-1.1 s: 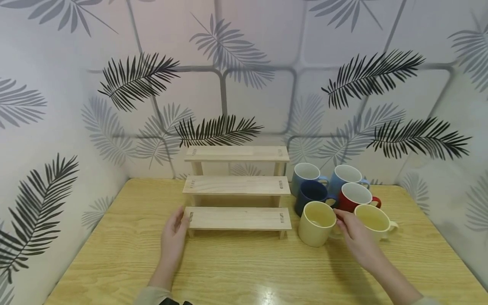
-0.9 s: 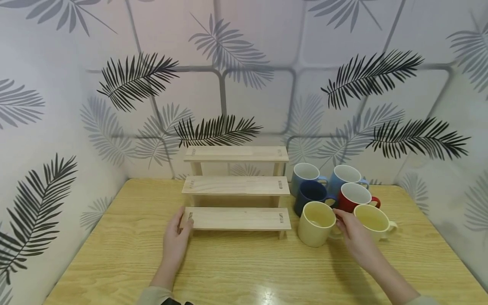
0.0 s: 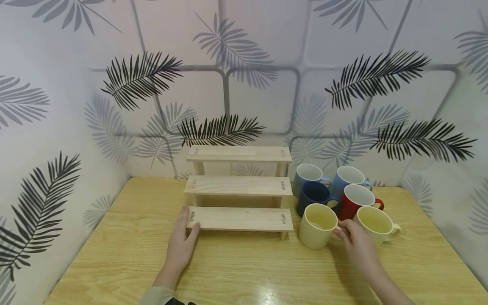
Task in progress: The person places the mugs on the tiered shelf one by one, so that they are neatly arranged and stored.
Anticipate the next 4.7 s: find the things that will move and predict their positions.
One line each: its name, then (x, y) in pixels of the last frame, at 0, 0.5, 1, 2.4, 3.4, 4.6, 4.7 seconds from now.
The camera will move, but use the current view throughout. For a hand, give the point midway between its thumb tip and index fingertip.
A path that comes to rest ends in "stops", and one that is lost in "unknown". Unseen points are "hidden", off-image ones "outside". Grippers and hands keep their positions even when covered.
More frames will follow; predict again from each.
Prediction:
pale yellow mug: (318, 225) (317, 226) (318, 226) (300, 219) (253, 176) (208, 141) (207, 141)
right hand: (329, 222) (329, 224) (331, 224) (313, 208) (264, 164) (218, 129) (217, 129)

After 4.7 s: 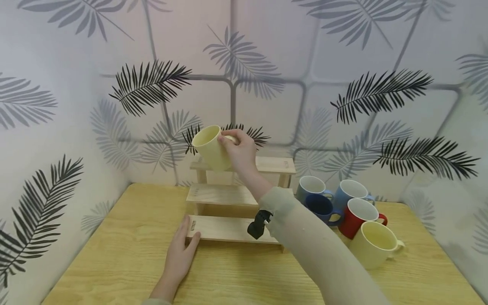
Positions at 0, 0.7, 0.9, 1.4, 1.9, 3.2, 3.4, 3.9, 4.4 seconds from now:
right hand: (223, 137) (228, 134) (231, 135) (236, 139) (238, 139) (307, 204) (317, 213) (359, 228) (386, 230)

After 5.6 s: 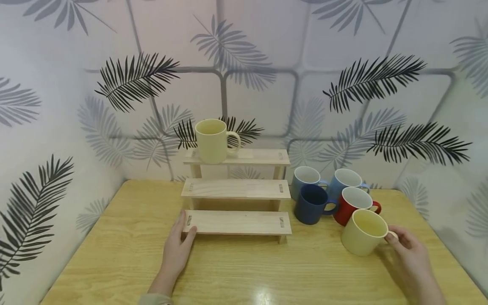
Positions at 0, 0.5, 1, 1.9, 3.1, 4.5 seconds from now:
pale yellow mug: (364, 232) (362, 231) (355, 233) (315, 197) (263, 142) (269, 141)
right hand: (376, 225) (374, 224) (364, 221) (326, 184) (273, 129) (284, 134)

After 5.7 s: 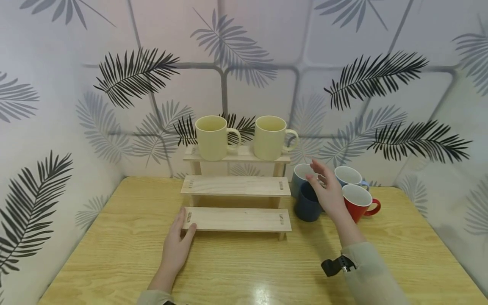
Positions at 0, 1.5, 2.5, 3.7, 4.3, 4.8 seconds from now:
dark blue mug: (308, 203) (311, 201) (312, 204) (316, 206) (312, 192) (258, 181)
right hand: (305, 167) (321, 194) (322, 203) (325, 198) (325, 187) (273, 175)

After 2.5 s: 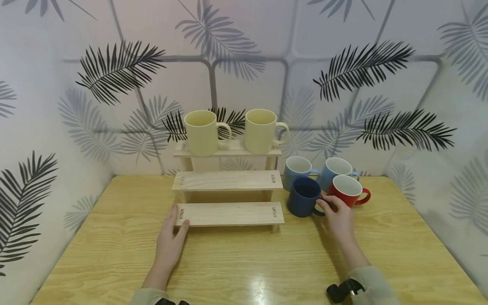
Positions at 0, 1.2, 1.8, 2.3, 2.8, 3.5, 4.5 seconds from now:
dark blue mug: (303, 197) (308, 198) (303, 184) (249, 175) (215, 169) (201, 167) (202, 170)
right hand: (314, 195) (317, 190) (316, 180) (265, 169) (230, 162) (217, 159) (220, 161)

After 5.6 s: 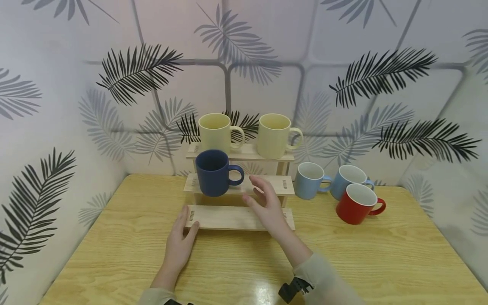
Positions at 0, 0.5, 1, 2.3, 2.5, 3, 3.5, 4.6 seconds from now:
right hand: (248, 185) (271, 199) (303, 204) (369, 191) (369, 192) (367, 195) (364, 201) (359, 205)

